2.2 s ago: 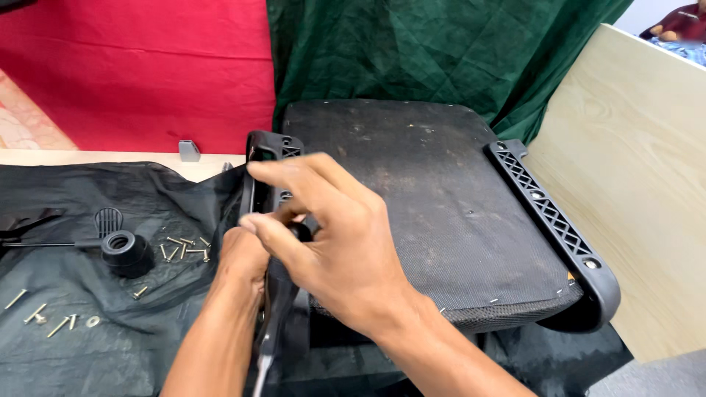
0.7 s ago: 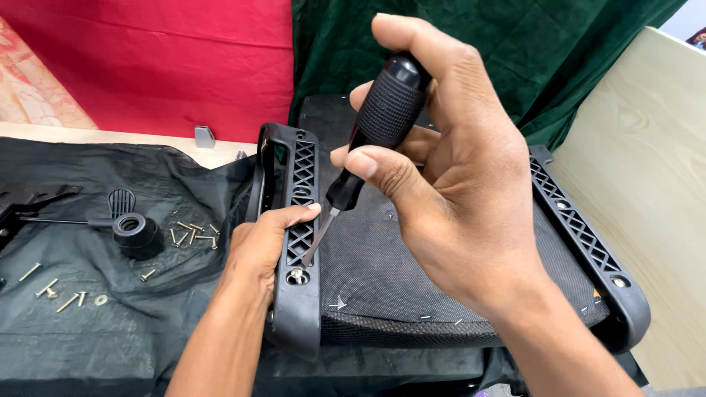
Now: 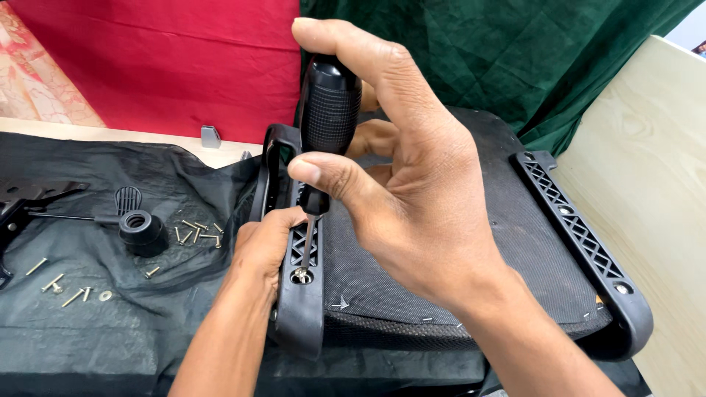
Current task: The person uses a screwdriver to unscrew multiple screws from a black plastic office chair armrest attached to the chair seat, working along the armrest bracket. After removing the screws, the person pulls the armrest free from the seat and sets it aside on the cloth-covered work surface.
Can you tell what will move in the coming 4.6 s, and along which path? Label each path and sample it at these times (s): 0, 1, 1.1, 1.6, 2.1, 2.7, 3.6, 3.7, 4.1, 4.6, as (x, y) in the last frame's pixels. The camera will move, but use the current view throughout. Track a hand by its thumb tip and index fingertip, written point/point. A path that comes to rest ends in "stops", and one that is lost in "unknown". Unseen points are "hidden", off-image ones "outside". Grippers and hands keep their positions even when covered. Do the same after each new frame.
black-handled screwdriver: (323, 149) (314, 156) (306, 157) (284, 153) (286, 158) (292, 155) (354, 268) (346, 274) (336, 279) (330, 253)
black plastic loop armrest: (293, 226) (292, 227) (292, 226) (293, 227) (291, 229) (291, 231) (280, 231) (275, 233) (276, 233) (286, 228)
left hand: (306, 214)/(310, 225) (311, 212)/(311, 226) (312, 211)/(311, 227) (302, 206)/(307, 228) (302, 210)/(311, 227) (313, 213)/(309, 227) (302, 209)/(310, 221) (302, 208)/(310, 223) (296, 207)/(310, 229) (281, 193)/(315, 230)
right hand: (284, 164)/(304, 25) (286, 166)/(295, 44) (263, 160)/(269, 30) (238, 140)/(239, 28) (244, 156)/(237, 45) (247, 149)/(255, 43) (286, 268)/(314, 267) (281, 273)/(315, 267) (275, 267)/(301, 245) (296, 215)/(297, 224)

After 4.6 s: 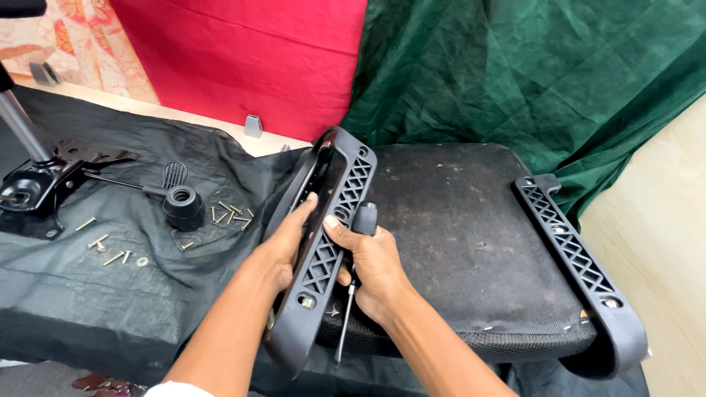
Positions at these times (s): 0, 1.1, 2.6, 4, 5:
black-handled screwdriver: (356, 262) (314, 161) (649, 205) (656, 178) (656, 175)
black plastic loop armrest: (320, 234) (270, 125) (259, 182) stops
left hand: (314, 194)/(342, 235) (303, 166)/(270, 164) (609, 313)/(542, 268) (627, 289)/(579, 244) (662, 196)/(643, 195)
right hand: (328, 220)/(328, 228) (305, 118)/(287, 129) (631, 199)/(662, 165) (642, 184)/(646, 128) (660, 162)/(658, 127)

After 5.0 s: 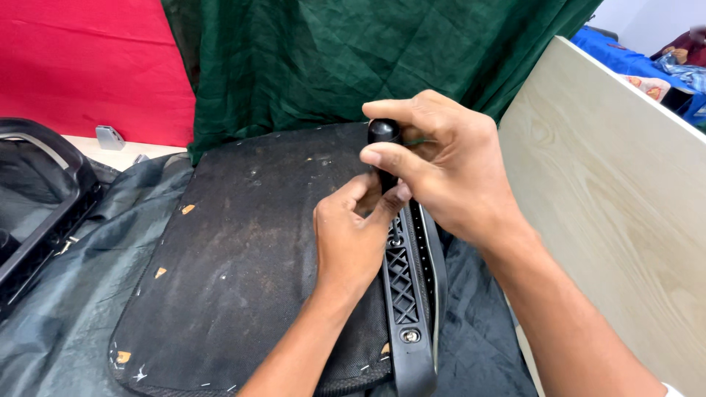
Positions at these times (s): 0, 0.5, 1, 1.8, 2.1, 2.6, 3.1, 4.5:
black-handled screwdriver: (387, 165) (393, 158) (399, 150) (406, 158) (403, 148) (383, 165) (399, 155) (383, 168)
left hand: (408, 185)/(400, 184) (413, 182)/(407, 164) (410, 179)/(407, 154) (415, 183)/(399, 167) (411, 182)/(408, 159) (395, 190)/(393, 167) (396, 189)/(400, 157) (398, 194)/(390, 168)
right hand: (363, 157)/(364, 112) (380, 136)/(376, 98) (384, 126)/(396, 91) (388, 131)/(401, 97) (403, 131)/(406, 94) (373, 146)/(375, 107) (390, 138)/(399, 100) (365, 145)/(385, 102)

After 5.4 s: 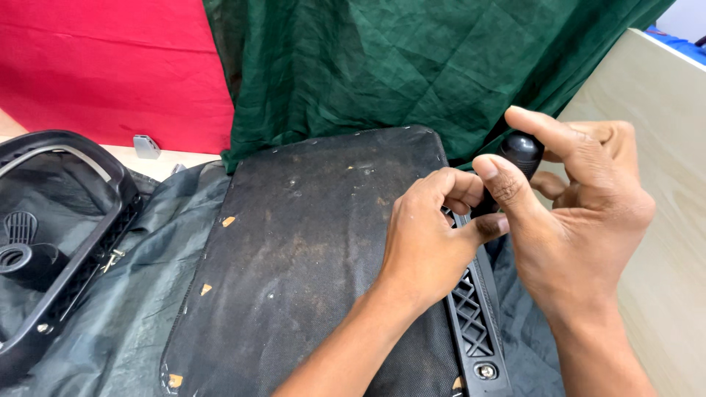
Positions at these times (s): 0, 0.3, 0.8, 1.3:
left hand: (507, 222)/(487, 198) (499, 214)/(488, 186) (504, 215)/(492, 182) (512, 221)/(495, 186)
right hand: (486, 157)/(518, 113) (495, 162)/(518, 114) (503, 158)/(525, 110) (506, 157)/(529, 110)

